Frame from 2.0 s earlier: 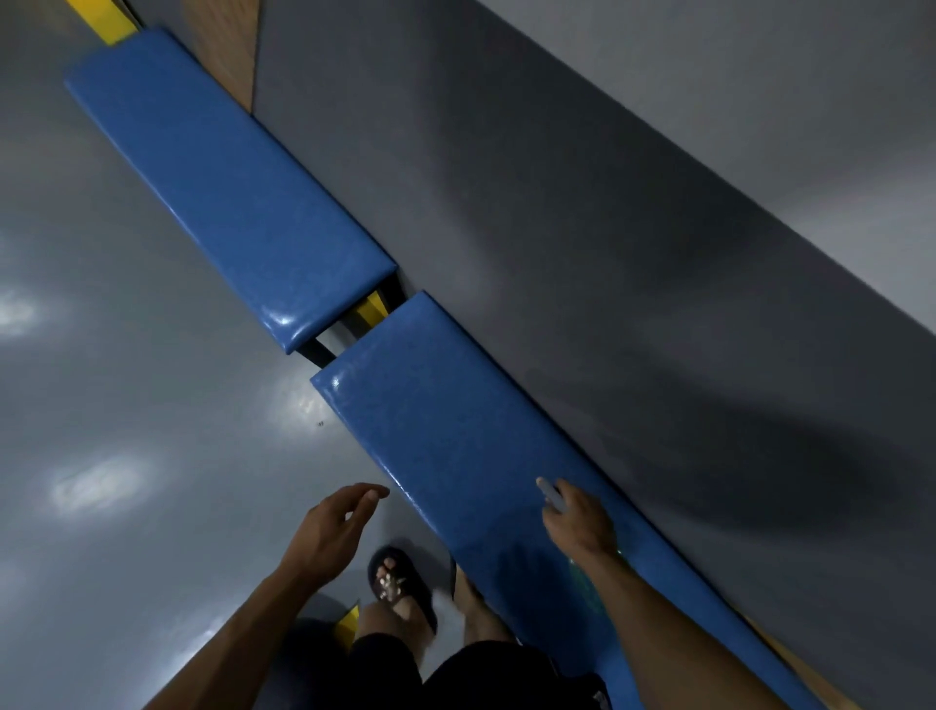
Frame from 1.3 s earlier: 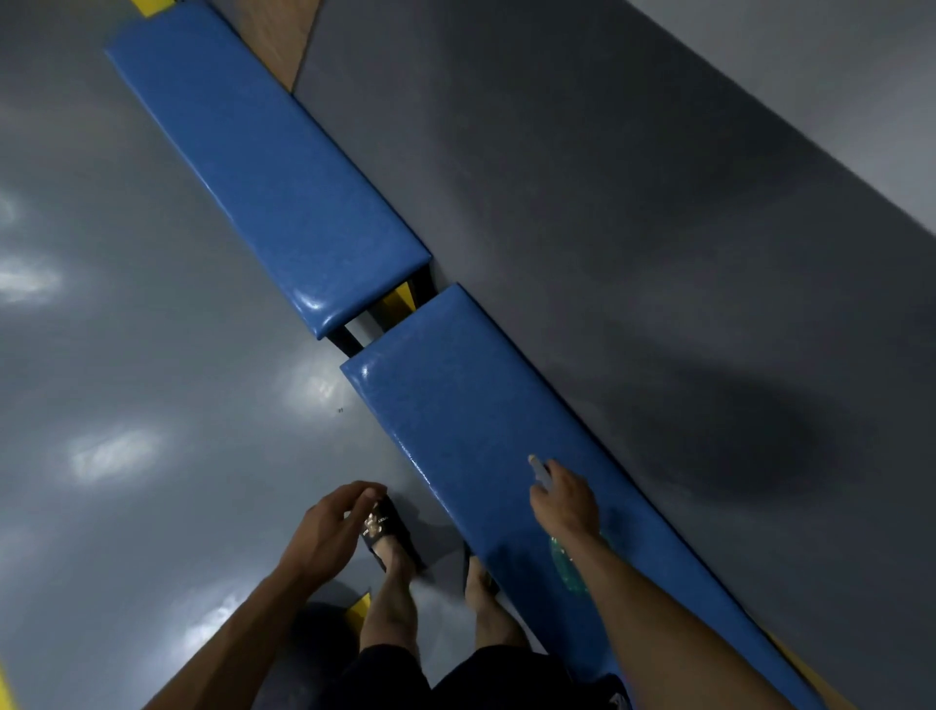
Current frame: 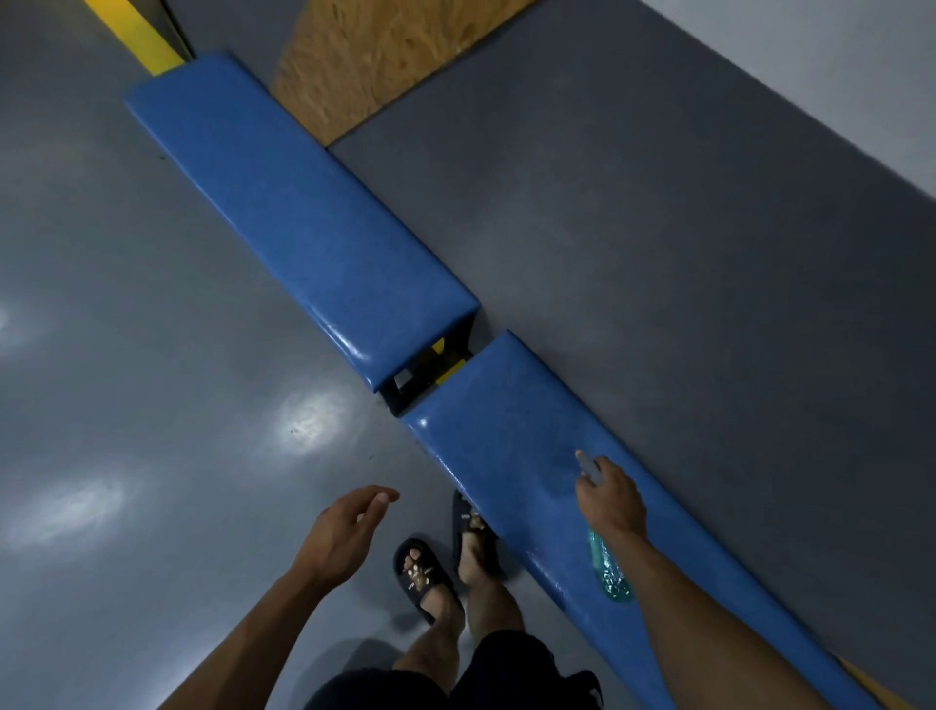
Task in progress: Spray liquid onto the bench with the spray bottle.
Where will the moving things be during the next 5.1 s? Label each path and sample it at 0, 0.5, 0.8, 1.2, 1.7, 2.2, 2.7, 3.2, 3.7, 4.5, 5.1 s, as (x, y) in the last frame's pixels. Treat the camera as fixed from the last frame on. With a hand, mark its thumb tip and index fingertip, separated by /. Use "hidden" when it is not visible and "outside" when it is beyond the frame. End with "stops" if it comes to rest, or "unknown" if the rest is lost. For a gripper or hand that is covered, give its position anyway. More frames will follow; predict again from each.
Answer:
teal spray bottle with grey trigger head: (603, 542) (501, 545) (517, 471) (567, 442) (446, 403) (400, 400) (416, 354) (408, 298) (385, 274) (310, 268) (267, 238)
left hand: (384, 496)/(400, 495) (356, 460)/(372, 462) (359, 423)/(374, 429) (382, 374)/(397, 380) (305, 343)/(323, 350) (223, 288)/(244, 300) (215, 255)/(235, 270) (237, 197)/(254, 212) (233, 185)/(249, 198) (175, 175)/(194, 192) (110, 136)/(131, 154)
right hand: (588, 483)/(589, 486) (472, 489)/(478, 488) (501, 427)/(502, 426) (554, 394)/(554, 397) (415, 375)/(414, 370) (395, 354)/(399, 355) (419, 305)/(427, 306) (408, 257)/(415, 257) (381, 241)/(385, 240) (279, 252)/(285, 247) (269, 205)/(274, 206)

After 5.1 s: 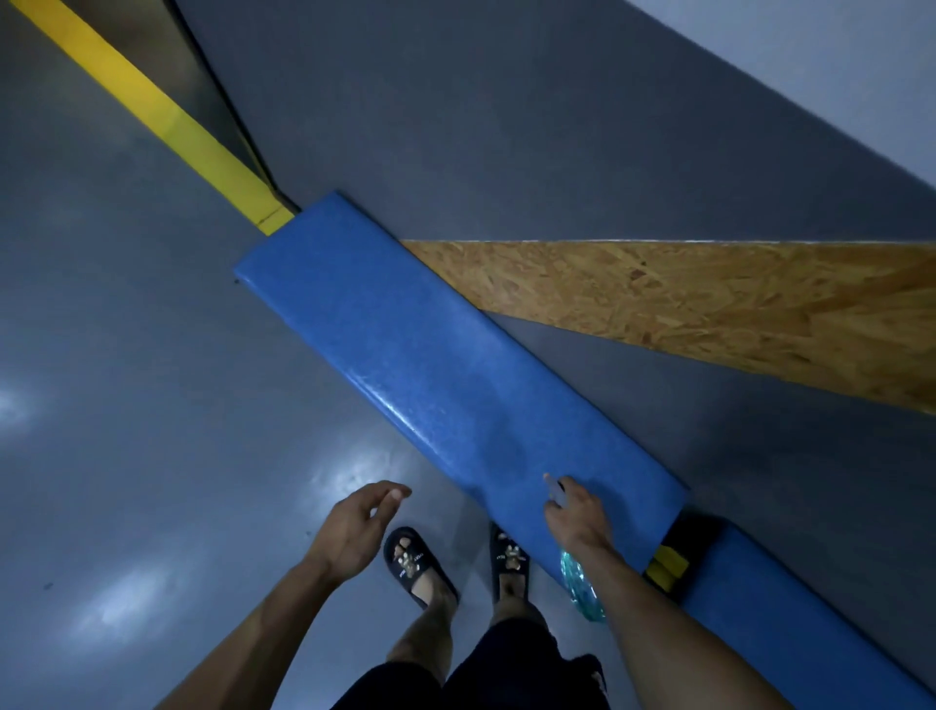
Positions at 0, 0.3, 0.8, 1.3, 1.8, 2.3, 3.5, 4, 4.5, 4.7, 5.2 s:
teal spray bottle with grey trigger head: (573, 565) (595, 538) (582, 472) (544, 420) (506, 448) (448, 461) (388, 379) (415, 335) (398, 288) (386, 281) (325, 276)
left hand: (399, 491)/(412, 495) (394, 467)/(408, 473) (397, 400)/(409, 410) (398, 364)/(410, 374) (367, 381)/(381, 389) (298, 376)/(314, 386) (198, 295)/(217, 304) (239, 247)/(254, 258) (245, 222)/(257, 223) (232, 215)/(247, 222) (188, 194)/(205, 200)
right hand: (552, 505)/(553, 501) (580, 474)/(579, 474) (576, 415)/(573, 414) (531, 370)/(532, 374) (480, 409)/(482, 406) (412, 424)/(417, 418) (384, 331)/(388, 331) (418, 291)/(419, 289) (393, 249)/(396, 248) (380, 238)/(389, 238) (326, 242)/(326, 242)

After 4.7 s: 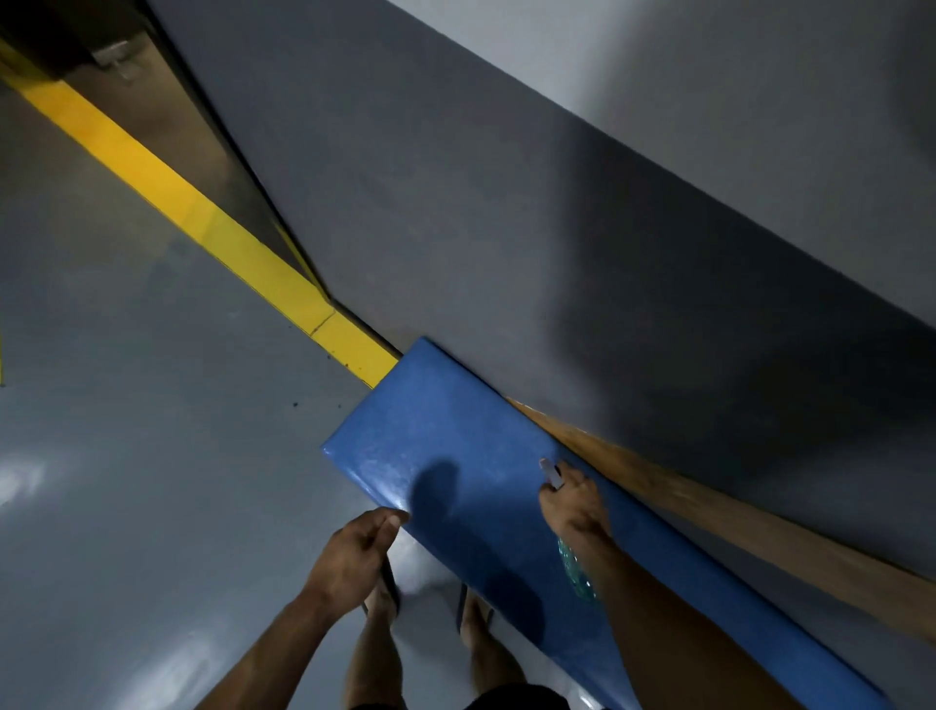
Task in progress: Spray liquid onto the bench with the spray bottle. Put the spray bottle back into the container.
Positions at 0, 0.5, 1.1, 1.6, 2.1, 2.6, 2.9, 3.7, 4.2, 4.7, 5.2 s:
teal spray bottle with grey trigger head: (567, 547) (497, 555) (406, 609) (370, 539) (369, 517) (400, 500) (411, 481) outside outside hidden hidden
left hand: (394, 517)/(411, 518) (332, 485)/(350, 486) (254, 496)/(269, 500) (203, 509)/(222, 508) (198, 506)/(219, 504) (225, 482)/(243, 482) (238, 477)/(251, 478) (580, 680)/(561, 675) outside unknown
right hand: (548, 483)/(552, 472) (483, 495)/(483, 495) (385, 544)/(400, 532) (322, 501)/(337, 490) (350, 457)/(362, 458) (393, 441)/(392, 436) (409, 422)/(408, 419) outside outside unknown

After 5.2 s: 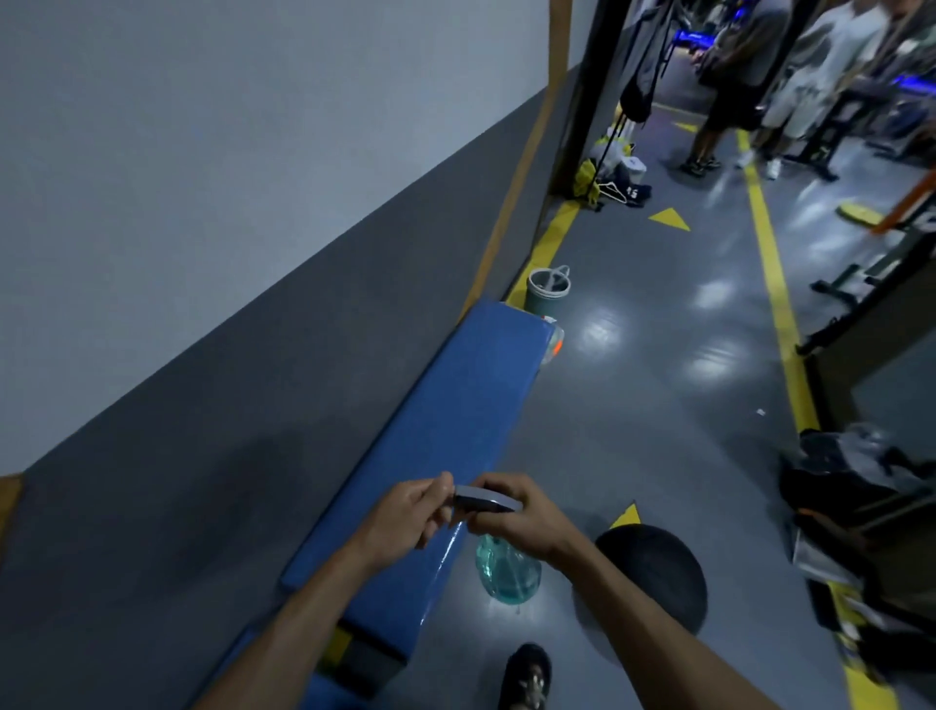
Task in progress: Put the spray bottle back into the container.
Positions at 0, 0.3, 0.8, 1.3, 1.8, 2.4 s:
teal spray bottle with grey trigger head: (505, 552) (570, 450) (611, 328) (591, 253) (591, 236) (553, 277)
left hand: (455, 466)/(446, 515) (533, 391)/(521, 418) (587, 289)/(574, 312) (544, 245)/(549, 255) (549, 246)/(556, 249) (534, 280)/(539, 280)
right hand: (472, 526)/(463, 512) (546, 433)/(539, 422) (593, 323)/(587, 318) (572, 243)/(573, 251) (576, 237)/(578, 231) (547, 275)/(548, 277)

